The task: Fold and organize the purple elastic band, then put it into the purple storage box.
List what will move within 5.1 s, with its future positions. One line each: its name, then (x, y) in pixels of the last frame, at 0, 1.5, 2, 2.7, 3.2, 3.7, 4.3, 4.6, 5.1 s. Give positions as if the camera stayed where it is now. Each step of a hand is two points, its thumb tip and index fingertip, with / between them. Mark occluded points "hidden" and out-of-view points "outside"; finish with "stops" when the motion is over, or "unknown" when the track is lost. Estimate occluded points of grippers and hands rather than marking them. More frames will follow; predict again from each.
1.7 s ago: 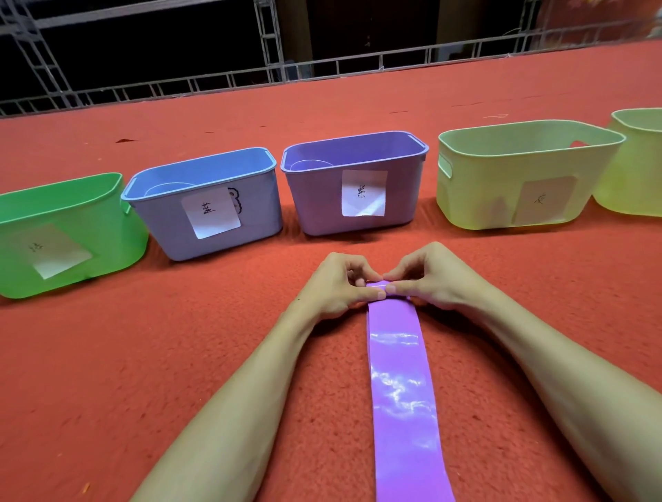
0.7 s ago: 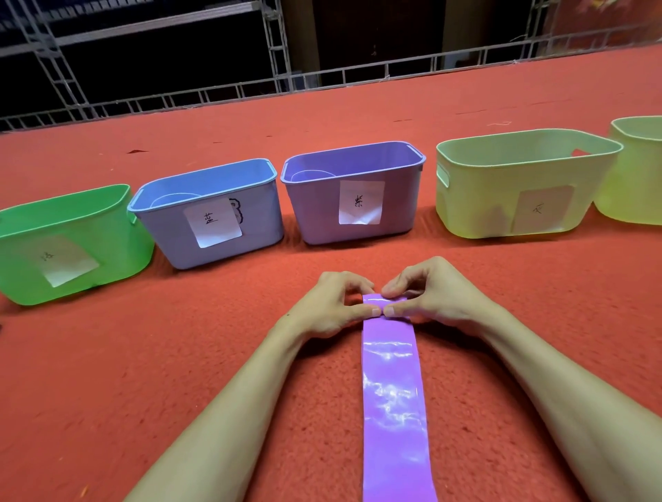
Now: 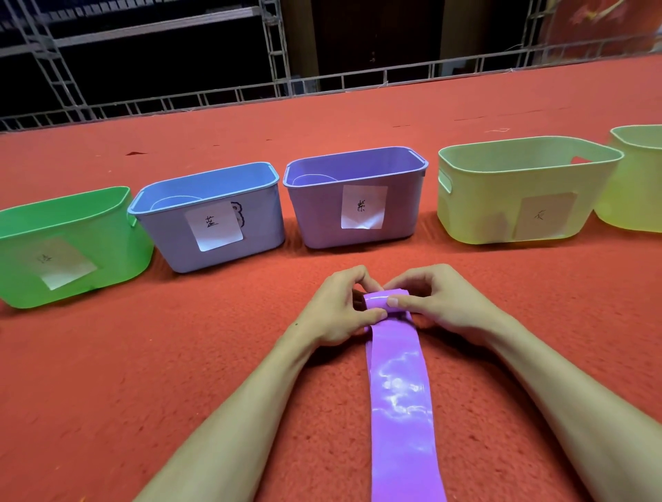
purple elastic band: (400, 391) (393, 377) (390, 367) (389, 354) (387, 350) (387, 346) (387, 340) (386, 334) (383, 326)
left hand: (380, 310)/(373, 296) (385, 298)/(380, 281) (383, 279)/(392, 273) (386, 297)/(383, 275) (380, 308)/(382, 278) (384, 292)/(395, 269) (386, 285)/(389, 285) (386, 288)/(385, 275) (382, 287)/(377, 262)
right hand: (383, 300)/(378, 295) (381, 291)/(379, 277) (386, 294)/(387, 269) (385, 279)/(380, 264) (381, 284)/(376, 270) (384, 293)/(387, 271) (387, 302)/(388, 273) (383, 299)/(381, 266) (382, 281)/(379, 259)

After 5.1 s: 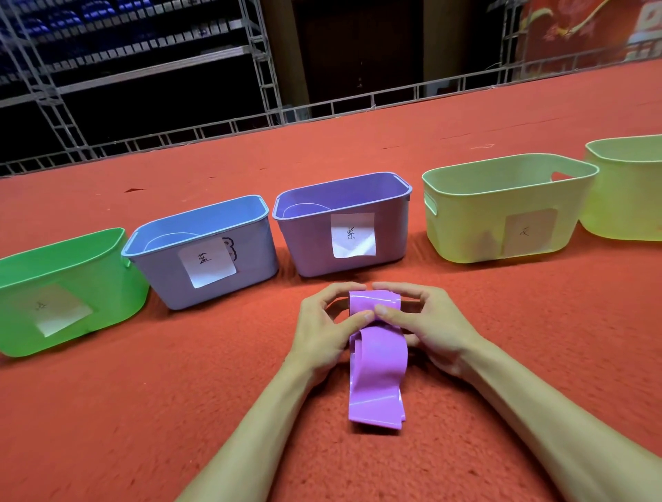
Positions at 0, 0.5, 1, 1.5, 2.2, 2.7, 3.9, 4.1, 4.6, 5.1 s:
purple elastic band: (378, 355) (382, 355) (382, 354) (383, 354) (377, 341) (376, 335) (383, 333) (382, 331) (379, 325) (380, 325)
left hand: (374, 315)/(367, 289) (373, 323)/(367, 291) (377, 315)/(375, 291) (378, 316)/(375, 309) (379, 324)/(366, 293) (374, 336)/(363, 296) (379, 316)/(374, 304) (384, 327)/(373, 303) (385, 334)/(371, 298) (387, 354)/(375, 304)
right hand: (373, 310)/(369, 287) (375, 306)/(369, 287) (374, 326)/(375, 296) (376, 340)/(377, 297) (362, 311)/(374, 276) (369, 298)/(366, 286) (372, 340)/(372, 297) (381, 347)/(368, 290) (373, 312)/(370, 294) (374, 338)/(372, 302)

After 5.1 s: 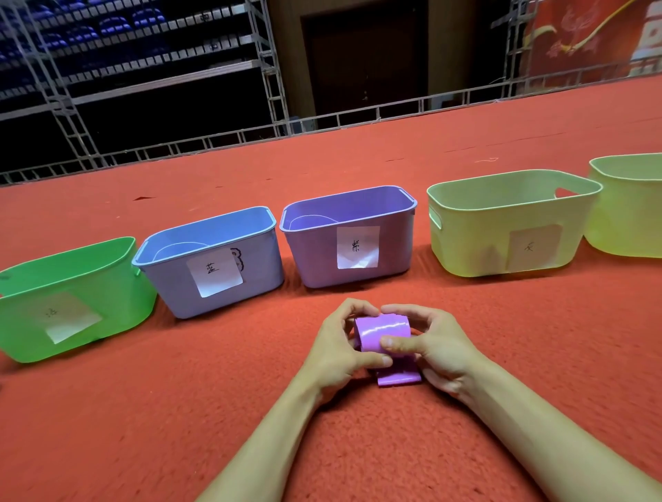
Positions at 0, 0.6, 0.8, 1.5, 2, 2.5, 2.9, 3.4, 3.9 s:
purple elastic band: (385, 338) (387, 332) (388, 330) (380, 329) (384, 330) (383, 329) (380, 328) stops
left hand: (392, 368)/(380, 318) (390, 365)/(381, 319) (390, 361)/(381, 319) (387, 355)/(374, 310) (380, 349)/(375, 310) (383, 343)/(372, 312) (379, 339)/(369, 311) (376, 342)/(365, 314) (373, 347)/(363, 316)
right hand: (378, 352)/(376, 315) (384, 356)/(381, 313) (386, 357)/(383, 314) (380, 326)/(378, 305) (380, 347)/(382, 316) (385, 362)/(382, 314) (382, 360)/(379, 310) (377, 351)/(373, 312) (380, 347)/(372, 308)

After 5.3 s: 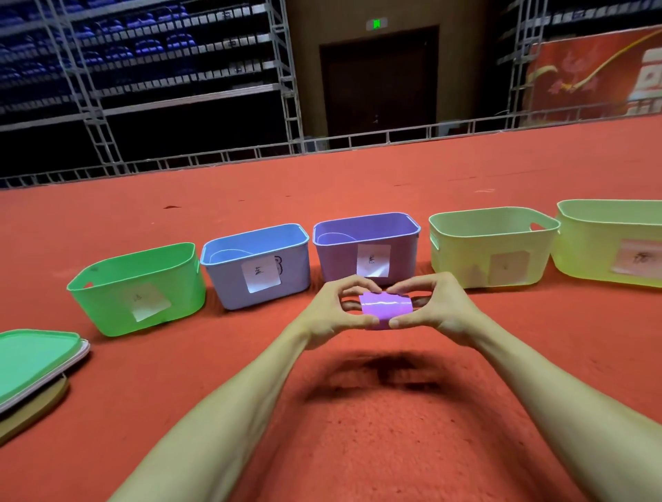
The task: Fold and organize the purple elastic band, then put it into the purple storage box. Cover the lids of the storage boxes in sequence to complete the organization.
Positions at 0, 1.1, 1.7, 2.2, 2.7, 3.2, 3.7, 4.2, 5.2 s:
purple elastic band: (386, 307) (363, 216) (362, 242) hidden hidden hidden hidden hidden hidden
green plastic lid: (23, 360) (23, 360) (23, 360) (23, 360) (23, 360) (23, 360) (18, 375) (15, 382) (226, 369)
lavender plastic lid: (57, 371) (57, 371) (57, 371) (57, 371) (57, 371) (57, 371) (30, 409) (23, 418) (216, 419)
brown plastic lid: hidden hidden hidden hidden outside outside outside outside (180, 440)
brown plastic lid: (29, 409) (29, 409) (29, 409) (29, 409) (29, 409) (29, 409) (29, 409) outside (193, 450)
left hand: (379, 323)/(380, 295) (357, 226)/(359, 211) (362, 249)/(363, 233) (315, 248)/(322, 241) (159, 342)/(167, 328) outside/(2, 348) outside outside (182, 371)/(129, 356)
right hand: (390, 328)/(387, 294) (368, 228)/(366, 212) (369, 249)/(366, 231) (372, 249)/(372, 237) (256, 327)/(263, 311) (105, 358)/(135, 345) (37, 372)/(72, 361) (28, 383)/(67, 366) (249, 374)/(268, 326)

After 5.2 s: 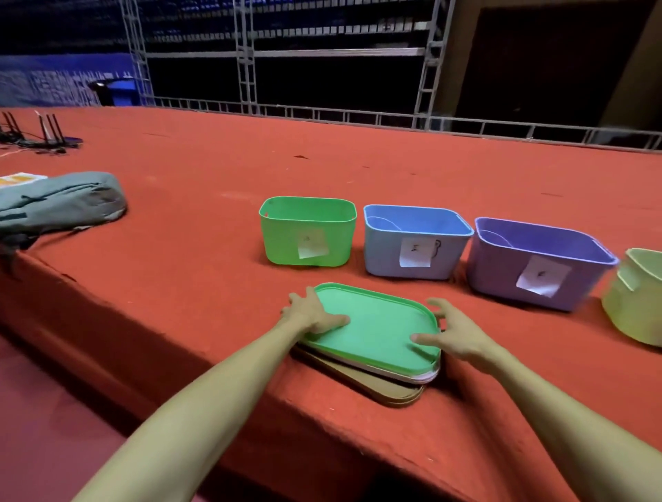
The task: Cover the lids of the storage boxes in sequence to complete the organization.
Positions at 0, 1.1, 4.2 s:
green plastic lid: (370, 327) (382, 259) (308, 210)
lavender plastic lid: (372, 370) (365, 336) (365, 336)
left hand: (349, 318)/(303, 287) (326, 210)/(332, 233) (288, 217)/(279, 199)
right hand: (410, 344)/(427, 306) (449, 231)/(439, 251) (324, 223)/(335, 200)

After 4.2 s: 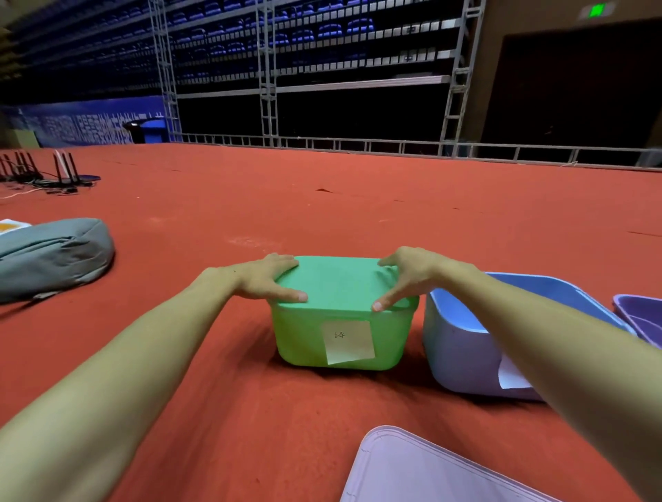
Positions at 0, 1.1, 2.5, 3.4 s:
lavender plastic lid: (434, 481) (428, 482) (556, 357) (497, 281)
left hand: (311, 300)/(297, 262) outside/(339, 489) (531, 440)/(488, 362) (482, 322)/(450, 285)
right hand: (369, 310)/(381, 265) outside outside (632, 334)/outside

